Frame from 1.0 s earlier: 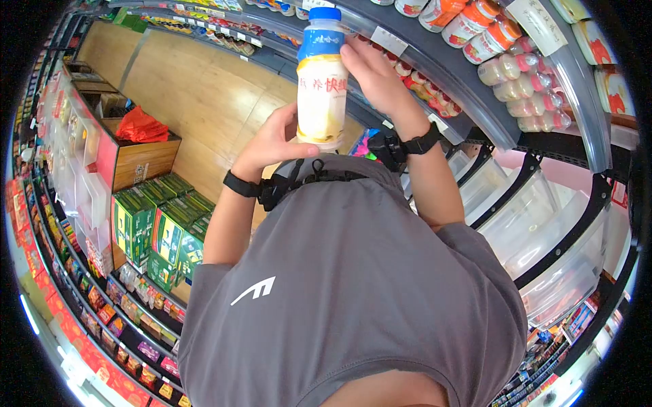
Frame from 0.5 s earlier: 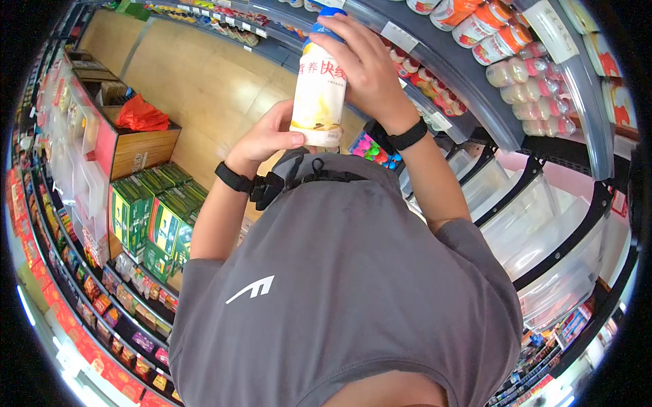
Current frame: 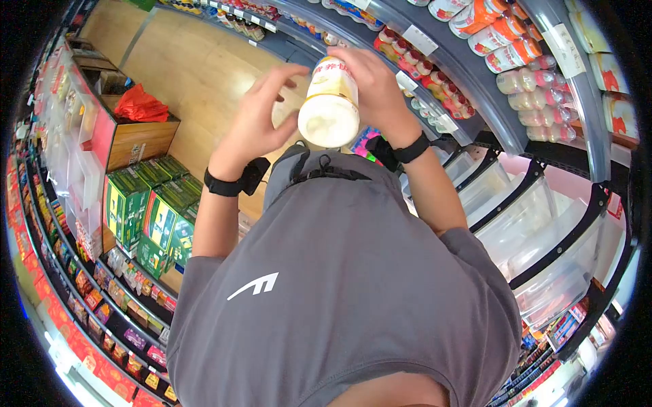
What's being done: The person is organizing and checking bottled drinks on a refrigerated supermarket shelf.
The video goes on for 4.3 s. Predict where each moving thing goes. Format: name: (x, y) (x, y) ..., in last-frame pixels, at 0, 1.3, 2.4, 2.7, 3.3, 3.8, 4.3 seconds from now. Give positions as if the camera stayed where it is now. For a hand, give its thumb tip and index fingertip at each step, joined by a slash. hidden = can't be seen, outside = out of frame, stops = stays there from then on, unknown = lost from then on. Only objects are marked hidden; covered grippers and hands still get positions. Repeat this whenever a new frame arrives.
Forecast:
white drink bottle with blue cap: (330, 100) (248, 131) (209, 132) (217, 126) (271, 88) (455, 35) hidden
left hand: (303, 109)/(311, 71) (243, 156)/(242, 138) (225, 135)/(209, 102) (233, 129)/(220, 94) (272, 123)/(283, 89) (410, 79)/(448, 34) unknown
right hand: (331, 91)/(334, 54) (261, 86)/(252, 103) (201, 149)/(185, 111) (209, 143)/(193, 104) (248, 115)/(275, 50) (425, 48)/outside unknown

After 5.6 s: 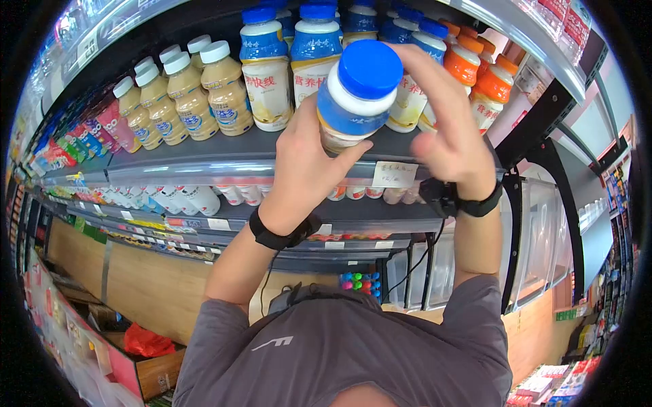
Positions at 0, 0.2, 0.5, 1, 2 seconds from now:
white drink bottle with blue cap: (354, 100) (341, 102) (346, 132) (348, 132) (326, 120)
white drink bottle with blue cap: (360, 24) (360, 24) (360, 24) (329, 50) (332, 86)
left hand: (363, 144)/(330, 94) (360, 145)/(325, 96) (355, 150)/(334, 118) (350, 151)/(329, 115) (355, 149)/(326, 107)
right hand: (384, 127)/(382, 50) (392, 66)/(384, 40) (377, 27)/(369, 13) (353, 15)/(350, 10) (383, 55)/(383, 39)

